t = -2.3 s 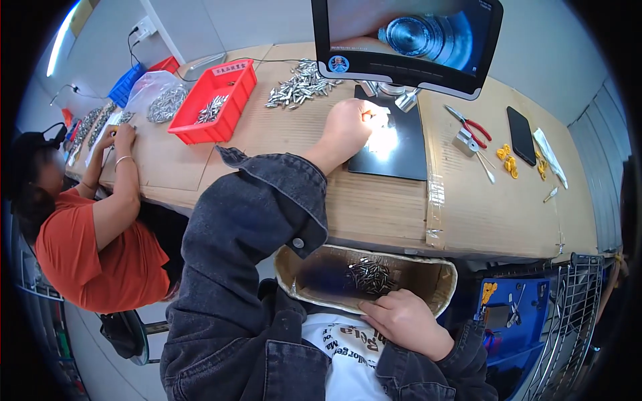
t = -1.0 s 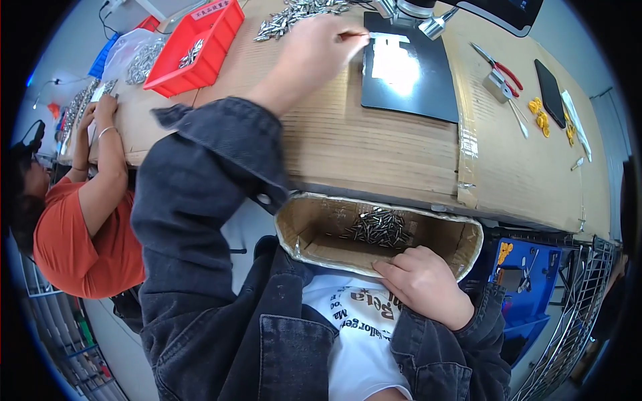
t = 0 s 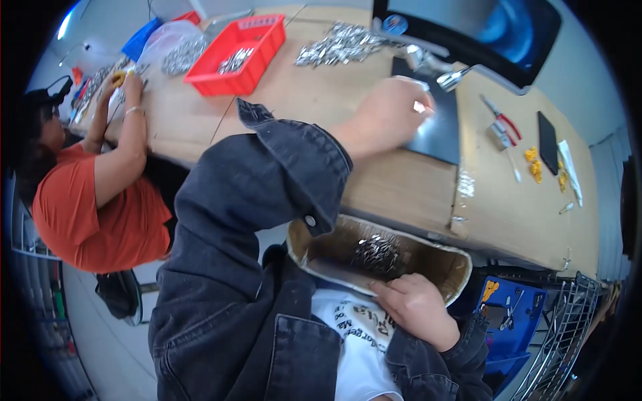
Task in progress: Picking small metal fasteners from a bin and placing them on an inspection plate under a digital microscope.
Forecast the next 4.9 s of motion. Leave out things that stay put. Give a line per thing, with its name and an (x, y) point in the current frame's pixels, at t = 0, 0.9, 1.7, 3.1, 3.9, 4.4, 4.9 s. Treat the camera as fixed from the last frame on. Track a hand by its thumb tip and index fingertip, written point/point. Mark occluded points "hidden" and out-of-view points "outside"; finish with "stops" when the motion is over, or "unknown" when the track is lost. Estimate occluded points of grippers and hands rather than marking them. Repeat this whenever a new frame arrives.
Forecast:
small silver metal fastener: hidden hidden hidden hidden (365, 71) (420, 87) (419, 92)
left hand: (421, 120)/(415, 117) (349, 66)/(344, 67) (409, 93)/(411, 92) (345, 63)/(344, 64) (363, 72)/(364, 71) (403, 90)/(399, 88) (408, 96)/(404, 98)

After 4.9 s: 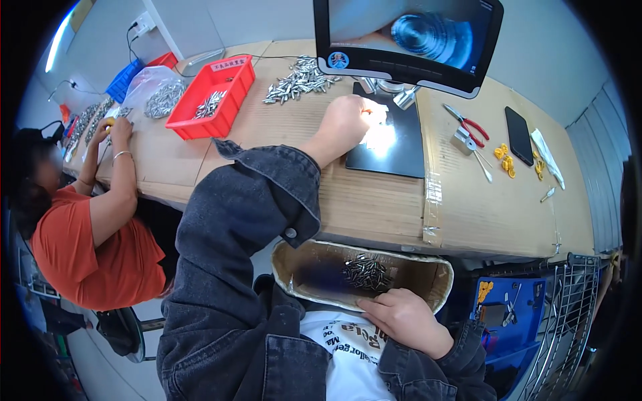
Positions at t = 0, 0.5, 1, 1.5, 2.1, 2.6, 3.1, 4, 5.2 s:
small silver metal fastener: hidden hidden hidden (382, 105) (382, 111) (381, 106) (351, 112) (383, 111) (383, 110)
left hand: (370, 117)/(368, 119) (376, 199)/(372, 194) (316, 86)/(317, 84) (369, 110)/(374, 107) (369, 121)/(375, 117) (370, 116)/(374, 112) (349, 116)/(350, 114) (373, 118)/(373, 115) (366, 121)/(369, 116)

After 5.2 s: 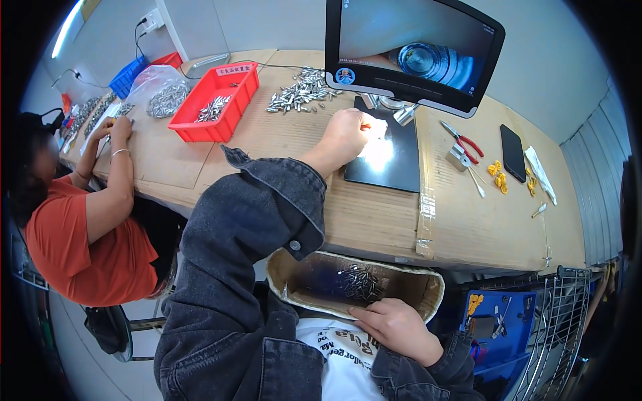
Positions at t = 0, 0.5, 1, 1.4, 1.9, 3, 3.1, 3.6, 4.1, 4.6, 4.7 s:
small silver metal fastener: (381, 126) (381, 126) (381, 126) (367, 113) hidden hidden hidden hidden hidden hidden hidden
small silver metal fastener: hidden hidden hidden hidden hidden hidden hidden (346, 135) (382, 125) (379, 127) (382, 134)
left hand: (365, 137)/(368, 132) (369, 136)/(369, 132) (367, 137)/(369, 132) (360, 120)/(363, 123) (239, 85)/(236, 76) (293, 123)/(292, 123) (293, 140)/(292, 141) (338, 140)/(337, 138) (368, 133)/(369, 133) (370, 136)/(365, 140) (378, 147)/(372, 151)

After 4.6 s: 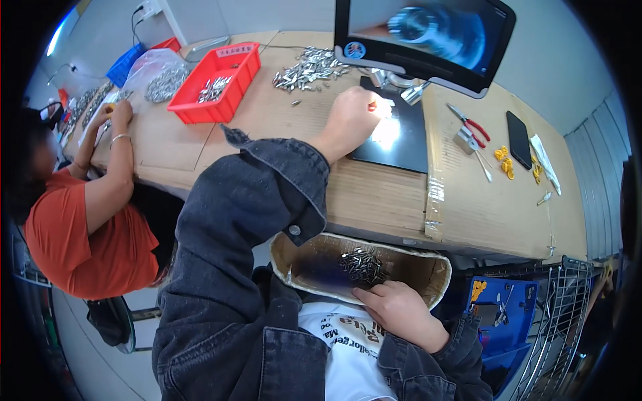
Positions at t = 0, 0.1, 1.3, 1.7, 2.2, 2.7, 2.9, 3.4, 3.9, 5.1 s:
left hand: (379, 114)/(373, 118) (387, 125)/(381, 129) (319, 100)/(318, 100) (322, 90)/(321, 91) (324, 93)/(323, 94) (322, 94)/(321, 94) (324, 92)/(323, 93) (313, 102)/(313, 101) (297, 100)/(296, 100) (382, 110)/(386, 106)
right hand: (370, 308)/(361, 291) (372, 306)/(362, 290) (381, 292)/(373, 278) (387, 283)/(383, 269) (391, 281)/(384, 271) (380, 292)/(368, 274) (362, 318)/(344, 297) outside (307, 396)/(290, 379) (364, 301)/(358, 289)

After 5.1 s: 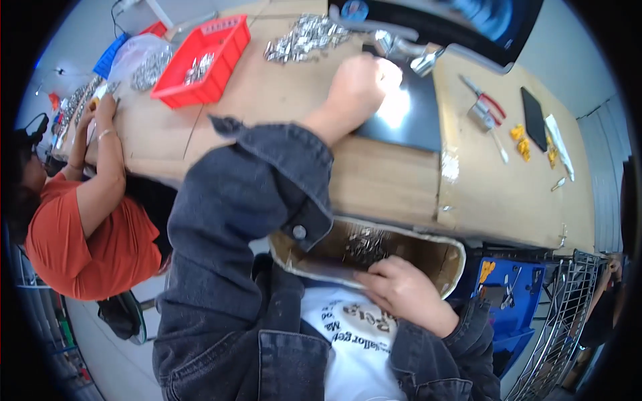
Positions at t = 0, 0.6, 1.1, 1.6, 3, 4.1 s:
left hand: (384, 82)/(388, 77) (385, 80)/(383, 81) (359, 120)/(356, 118) (306, 66)/(306, 65) (384, 86)/(387, 80) (337, 59)/(335, 60)

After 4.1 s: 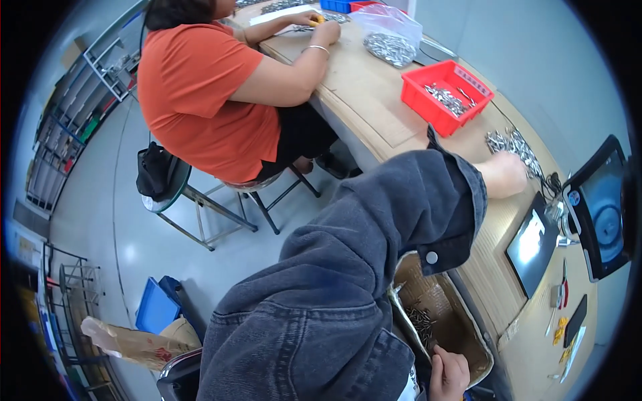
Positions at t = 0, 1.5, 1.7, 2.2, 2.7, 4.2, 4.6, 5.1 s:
left hand: (513, 179)/(510, 178) (508, 291)/(506, 290) (458, 325)/(459, 319) (393, 122)/(416, 201) (417, 137)/(434, 212) (505, 130)/(499, 128) (512, 117)/(501, 114) (536, 161)/(529, 156)

